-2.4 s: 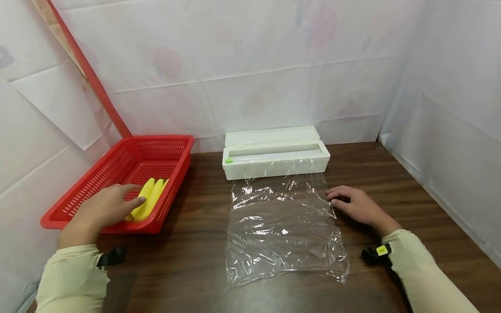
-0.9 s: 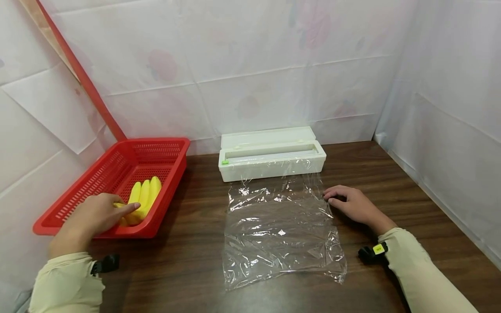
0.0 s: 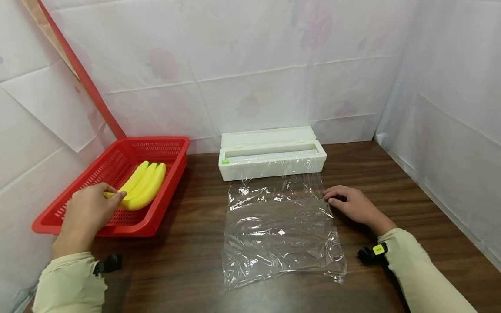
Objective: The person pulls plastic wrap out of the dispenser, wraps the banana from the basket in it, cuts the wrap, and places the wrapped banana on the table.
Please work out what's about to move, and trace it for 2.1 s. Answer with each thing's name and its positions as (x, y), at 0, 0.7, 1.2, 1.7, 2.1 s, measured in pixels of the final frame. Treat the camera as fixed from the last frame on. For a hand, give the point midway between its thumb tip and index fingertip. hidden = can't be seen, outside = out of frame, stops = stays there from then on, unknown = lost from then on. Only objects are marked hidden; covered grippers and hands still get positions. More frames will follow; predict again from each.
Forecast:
bunch of yellow bananas: (142, 185) (144, 171) (152, 166) (163, 165) (177, 165)
left hand: (112, 198) (105, 175) (111, 168) (123, 171) (138, 173)

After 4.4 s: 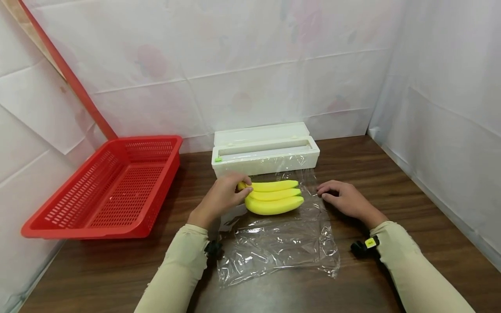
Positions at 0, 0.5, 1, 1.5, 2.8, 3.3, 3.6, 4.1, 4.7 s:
left hand: (244, 189) (252, 188) (252, 182) (247, 184) (231, 213) (236, 246) (242, 260) (251, 279) (249, 278)
right hand: (315, 194) (314, 194) (314, 194) (315, 194) (317, 198) (318, 201) (312, 210) (306, 248) (308, 266)

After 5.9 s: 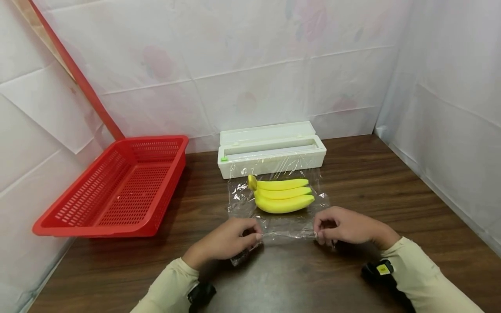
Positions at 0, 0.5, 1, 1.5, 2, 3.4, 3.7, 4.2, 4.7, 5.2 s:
sheet of clear plastic wrap: (280, 216) (279, 209) (279, 206) (279, 202) (279, 196) (281, 190) stops
left hand: (254, 241) (255, 230) (246, 237) (238, 230) (234, 211) (233, 180) (239, 174) (237, 170) (237, 173) (240, 170)
right hand: (313, 237) (312, 216) (312, 208) (319, 198) (324, 186) (325, 182) stops

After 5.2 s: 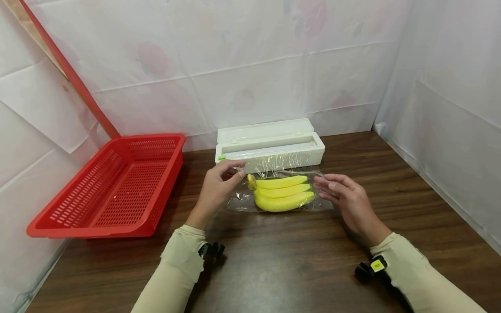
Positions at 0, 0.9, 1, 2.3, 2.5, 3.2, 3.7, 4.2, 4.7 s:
left hand: (238, 169) (245, 175) (247, 178) (247, 183) (247, 182) (247, 184) (250, 182) (246, 191) (251, 175)
right hand: (320, 181) (316, 183) (315, 183) (322, 181) (322, 181) (317, 181) (311, 178) (304, 183) (302, 184)

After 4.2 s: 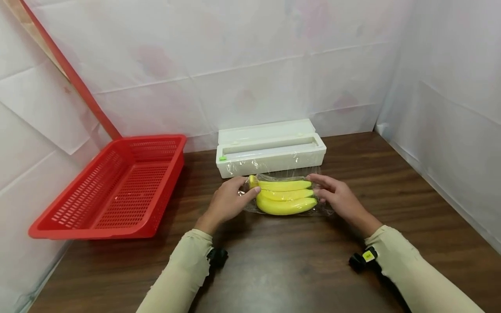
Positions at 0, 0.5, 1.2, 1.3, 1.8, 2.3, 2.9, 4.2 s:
left hand: (247, 192) (252, 176) (250, 182) stops
right hand: (306, 183) (303, 184) (308, 187) (310, 187) (326, 191) (318, 198) (323, 201) (327, 199)

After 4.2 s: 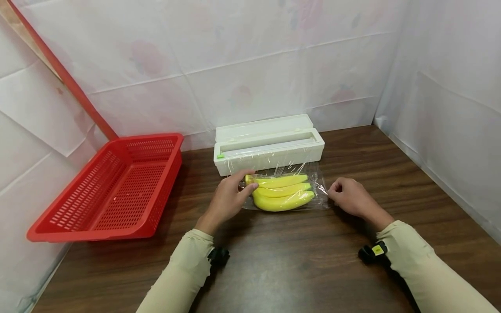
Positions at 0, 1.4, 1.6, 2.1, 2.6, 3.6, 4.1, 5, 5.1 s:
right hand: (326, 194) (313, 184) (311, 185) (307, 187) (306, 190) (308, 188) (304, 174) (264, 158) (261, 157)

